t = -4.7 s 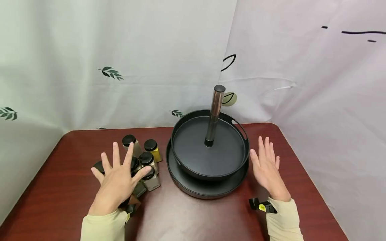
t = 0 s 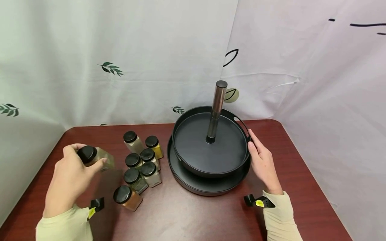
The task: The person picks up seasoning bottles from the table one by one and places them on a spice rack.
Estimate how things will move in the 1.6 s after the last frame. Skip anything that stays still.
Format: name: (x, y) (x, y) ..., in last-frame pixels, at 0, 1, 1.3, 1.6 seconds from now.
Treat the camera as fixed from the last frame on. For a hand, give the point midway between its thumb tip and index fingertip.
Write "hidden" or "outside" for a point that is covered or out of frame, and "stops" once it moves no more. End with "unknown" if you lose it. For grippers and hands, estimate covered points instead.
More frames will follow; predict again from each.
beige spice jar with black lid: (96, 158) (119, 128) (139, 123) (151, 118)
left hand: (87, 156) (114, 125) (135, 118) (147, 113)

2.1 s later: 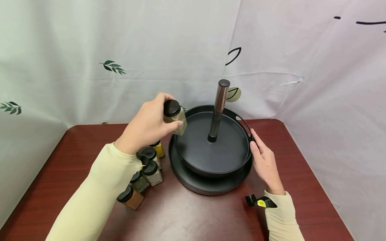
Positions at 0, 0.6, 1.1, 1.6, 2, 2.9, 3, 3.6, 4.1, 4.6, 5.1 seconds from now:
beige spice jar with black lid: (176, 117) (180, 120) stops
left hand: (173, 112) (181, 115) (184, 116) (185, 116) (185, 113) (149, 111) (145, 115) (129, 148) (122, 175) (120, 192) (125, 196)

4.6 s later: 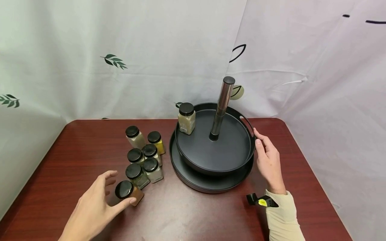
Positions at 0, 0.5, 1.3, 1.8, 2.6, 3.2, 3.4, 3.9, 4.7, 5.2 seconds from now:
orange spice jar with black lid: (129, 193) (129, 192) (129, 192) (129, 192) (129, 193) (128, 193) (129, 189) (133, 177) (151, 149) (161, 134)
left hand: (120, 188) (125, 193) (126, 191) (125, 191) (124, 192) (125, 191) (126, 187) (130, 174) (148, 145) (159, 130)

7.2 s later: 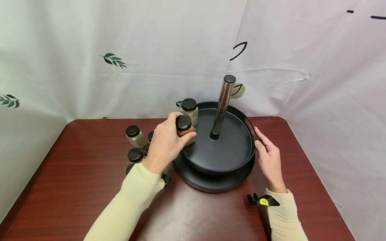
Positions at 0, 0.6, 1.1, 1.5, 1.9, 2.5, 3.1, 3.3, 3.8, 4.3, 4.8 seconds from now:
green herb jar with black lid: (130, 169) (130, 169) (130, 169) (130, 169) (130, 169) (130, 169) (130, 169) (130, 169) (138, 175) stops
left hand: (186, 125) (186, 125) (184, 124) (170, 128) (151, 132) (138, 148) (130, 165) (129, 170) (132, 177) stops

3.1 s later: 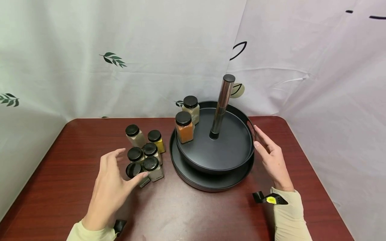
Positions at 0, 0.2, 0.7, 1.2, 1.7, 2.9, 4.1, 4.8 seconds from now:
green herb jar with black lid: (138, 175) (138, 175) (138, 174) (138, 174) (138, 174) (136, 175) (128, 171) (134, 161)
left hand: (130, 164) (129, 168) (132, 176) (133, 175) (133, 175) (131, 175) (122, 170) (129, 161)

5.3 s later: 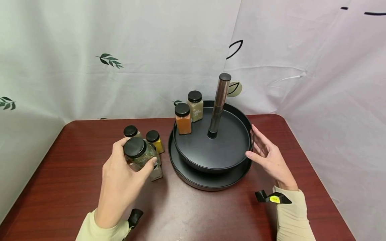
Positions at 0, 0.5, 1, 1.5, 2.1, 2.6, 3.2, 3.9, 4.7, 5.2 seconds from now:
green herb jar with black lid: (141, 153) (150, 142) (164, 133) (176, 129) (185, 132) (186, 135) stops
left hand: (138, 150) (148, 139) (163, 131) (176, 126) (185, 130) (185, 133) (186, 134) (186, 133) (175, 133) (154, 134)

